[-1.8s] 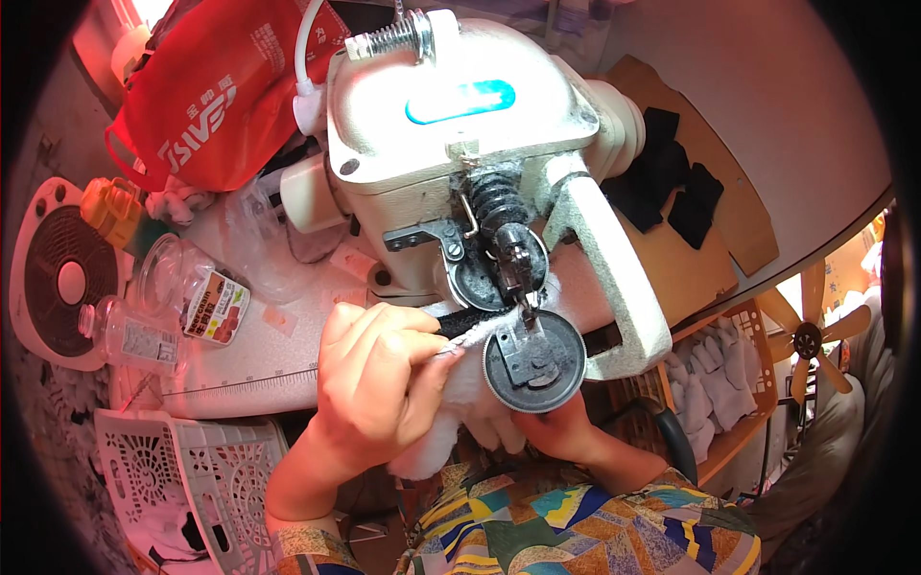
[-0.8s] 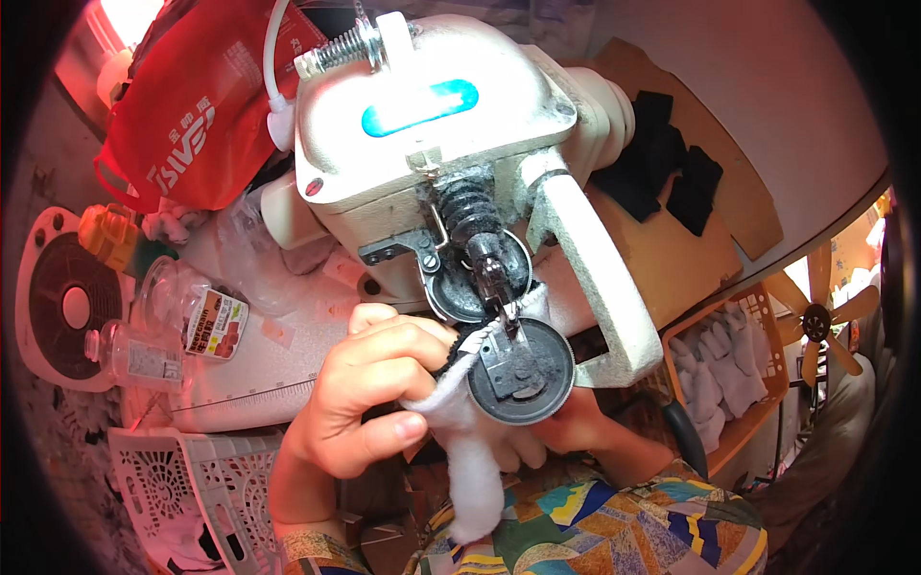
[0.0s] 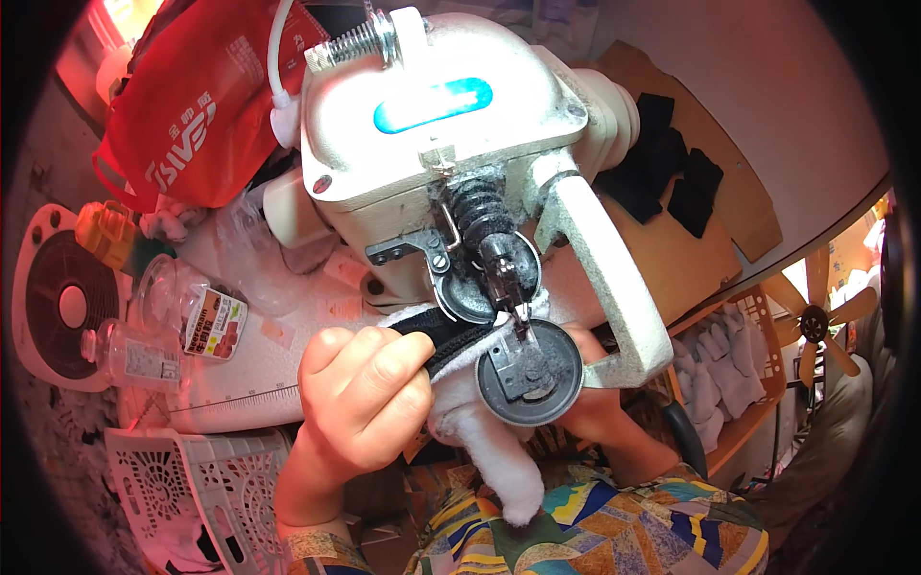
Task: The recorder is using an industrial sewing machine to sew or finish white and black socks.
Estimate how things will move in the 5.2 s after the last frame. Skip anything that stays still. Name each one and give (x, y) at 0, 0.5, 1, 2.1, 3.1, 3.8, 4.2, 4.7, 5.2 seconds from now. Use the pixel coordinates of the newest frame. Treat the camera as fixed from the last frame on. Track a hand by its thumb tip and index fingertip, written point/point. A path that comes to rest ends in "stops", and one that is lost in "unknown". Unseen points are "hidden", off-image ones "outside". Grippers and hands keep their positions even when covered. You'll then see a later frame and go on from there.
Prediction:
white glove with black cuff: (463, 402) (472, 404) (450, 387) (441, 386) (453, 382) (453, 384) (471, 397) (448, 397) (451, 397)
left hand: (422, 398)/(416, 376) (448, 362)/(437, 369) (407, 359)/(393, 364) (396, 387)/(377, 384) (427, 392)/(419, 371) (415, 357)/(402, 358) (450, 356)/(441, 358) (400, 372)/(399, 354) (402, 368)/(357, 374)
right hand: (525, 387)/(530, 352) (487, 448)/(544, 341) (483, 430)/(506, 349) (476, 445)/(482, 390) (506, 429)/(507, 350) (521, 428)/(508, 383) (529, 407)/(523, 351) (524, 421)/(510, 367) (525, 418)/(515, 357)

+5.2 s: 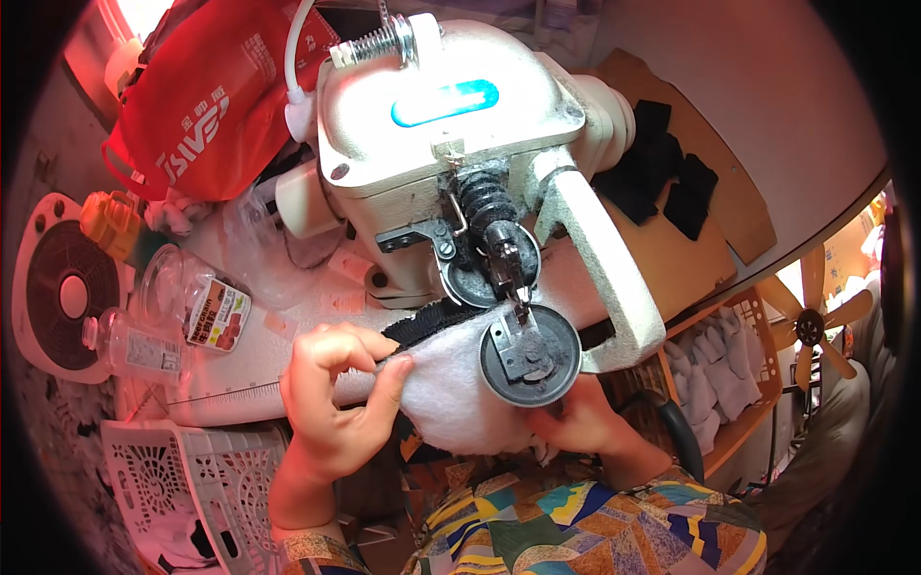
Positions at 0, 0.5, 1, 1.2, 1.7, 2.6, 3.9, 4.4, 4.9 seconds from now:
white glove with black cuff: (453, 388) (483, 405) (467, 408) (448, 388) (475, 389) (463, 427) (465, 466) (439, 461) (441, 444)
left hand: (407, 356)/(365, 358) (463, 342)/(440, 358) (417, 353)/(383, 339) (402, 340)/(387, 353) (451, 330)/(433, 358) (436, 447)/(434, 482) (473, 476)/(431, 438) (421, 462)/(412, 454) (499, 512)/(445, 497)
right hand: (524, 413)/(514, 352) (518, 398)/(527, 333) (515, 411)/(505, 359) (522, 402)/(512, 359) (541, 379)/(542, 327) (505, 456)/(494, 439) (496, 510)/(494, 497) (485, 499)/(479, 478) (482, 510)/(478, 491)

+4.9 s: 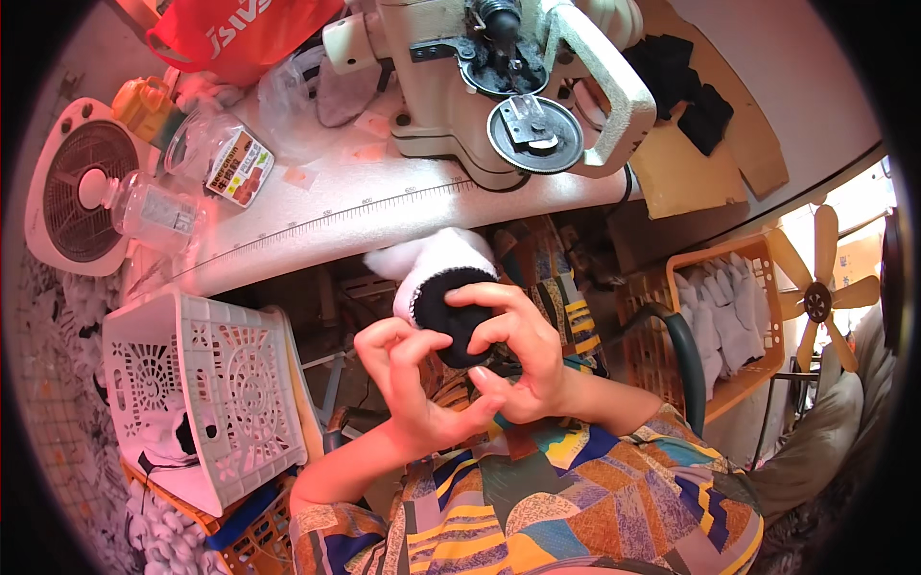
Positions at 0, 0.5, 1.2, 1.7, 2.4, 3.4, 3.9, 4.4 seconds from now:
white glove with black cuff: (443, 280) (443, 278) (431, 296) (452, 319) (447, 294) (425, 297) (462, 313) (451, 299)
left hand: (495, 375)/(440, 342) (430, 323)/(408, 299) (360, 295)/(418, 298) (413, 312)/(440, 288) (393, 321)/(421, 280) (386, 318)/(373, 326) (460, 348)/(458, 312) (403, 334)/(402, 333)
right hand: (477, 369)/(476, 339) (453, 372)/(459, 310) (470, 299)/(452, 259) (471, 269)/(431, 284) (504, 282)/(457, 261) (473, 300)/(470, 277) (467, 329)/(457, 312) (480, 324)/(490, 303)

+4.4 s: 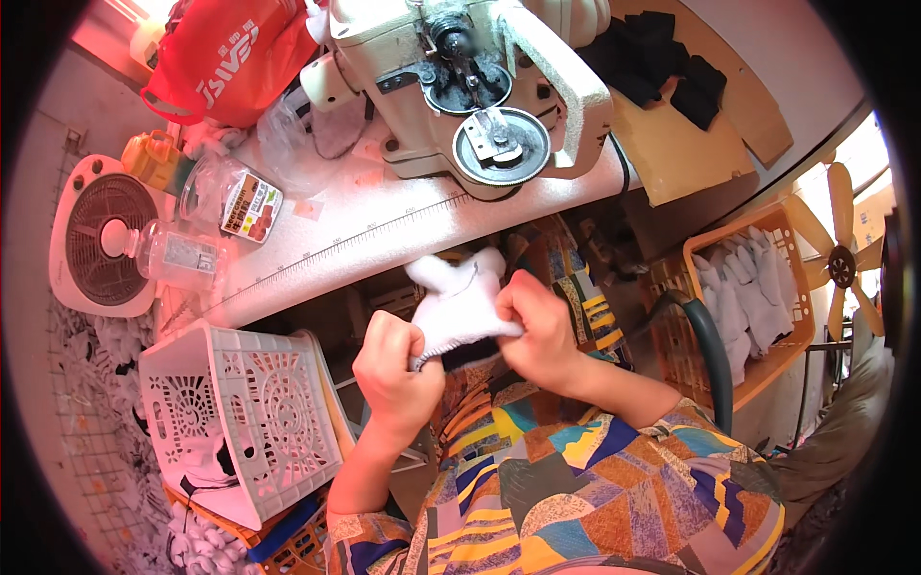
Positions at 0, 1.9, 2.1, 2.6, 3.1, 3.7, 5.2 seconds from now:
white glove with black cuff: (460, 309) (208, 452) (207, 447) (219, 448) (192, 400) (197, 412) (207, 453)
left hand: (418, 347)/(414, 346) (241, 446)/(226, 452) (251, 449)/(230, 449) (276, 448)/(241, 441) (226, 397)/(206, 386) (229, 425)/(213, 409) (203, 468)/(195, 473)
right hand: (493, 330)/(498, 310) (477, 355)/(465, 335) (478, 347)/(466, 326) (478, 344)/(464, 322) (479, 347)/(470, 323) (484, 346)/(467, 327) (525, 321)/(502, 298)

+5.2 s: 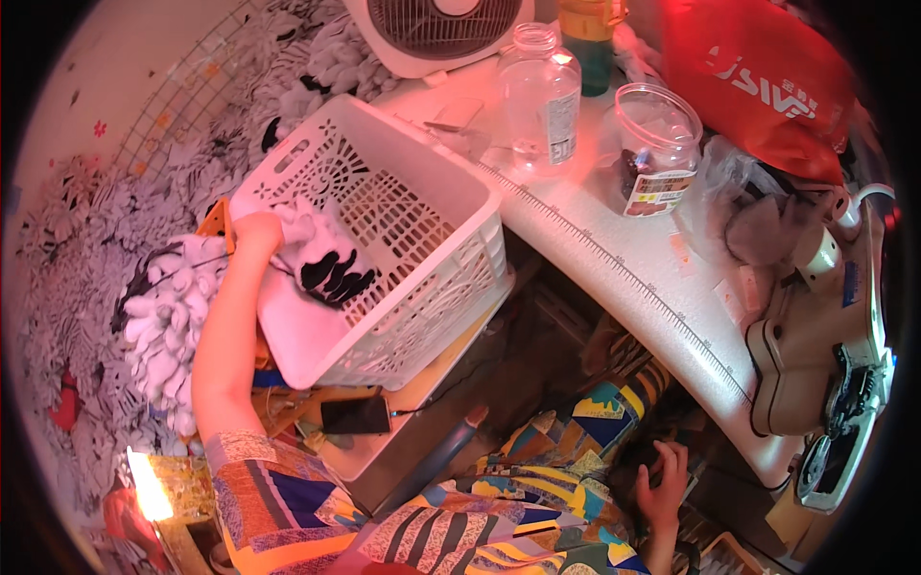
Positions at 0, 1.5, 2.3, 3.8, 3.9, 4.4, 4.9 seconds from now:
white glove with black lining: hidden hidden outside outside outside (703, 551) (715, 532)
left hand: (280, 236)/(265, 229) (483, 529)/(506, 513) (584, 529)/(618, 517) (664, 555)/(688, 564) (665, 556)/(684, 567) (664, 557)/(672, 562) (683, 529)/(695, 533)

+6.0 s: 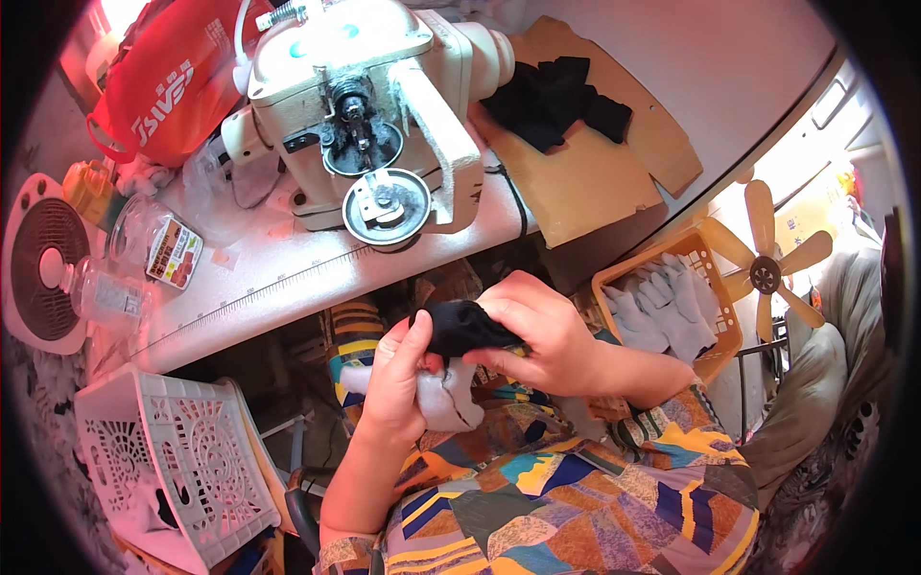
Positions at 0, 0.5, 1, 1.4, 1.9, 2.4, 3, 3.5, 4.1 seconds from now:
white glove with black lining: (439, 395) (437, 402) (451, 411) (468, 411) (454, 422) (462, 360) (430, 333) (427, 373) (392, 339)
black knit cuff: (463, 328) (449, 331) (442, 362) (481, 351) (455, 345) (533, 263) (469, 369) (416, 328) (396, 316)
left hand: (415, 312)/(443, 317) (390, 325)/(433, 312) (373, 377)/(420, 374) (431, 381)/(478, 334) (387, 353)/(421, 327) (416, 412)/(407, 347) (412, 418)/(420, 409) (410, 395)/(397, 373) (407, 389)/(373, 370)
right hand: (472, 362)/(472, 315) (494, 361)/(487, 326) (499, 392)/(494, 359) (503, 388)/(517, 366) (492, 406)/(512, 374) (589, 313)/(537, 268) (502, 401)/(474, 393) (466, 363)/(454, 352) (440, 396)/(432, 361)

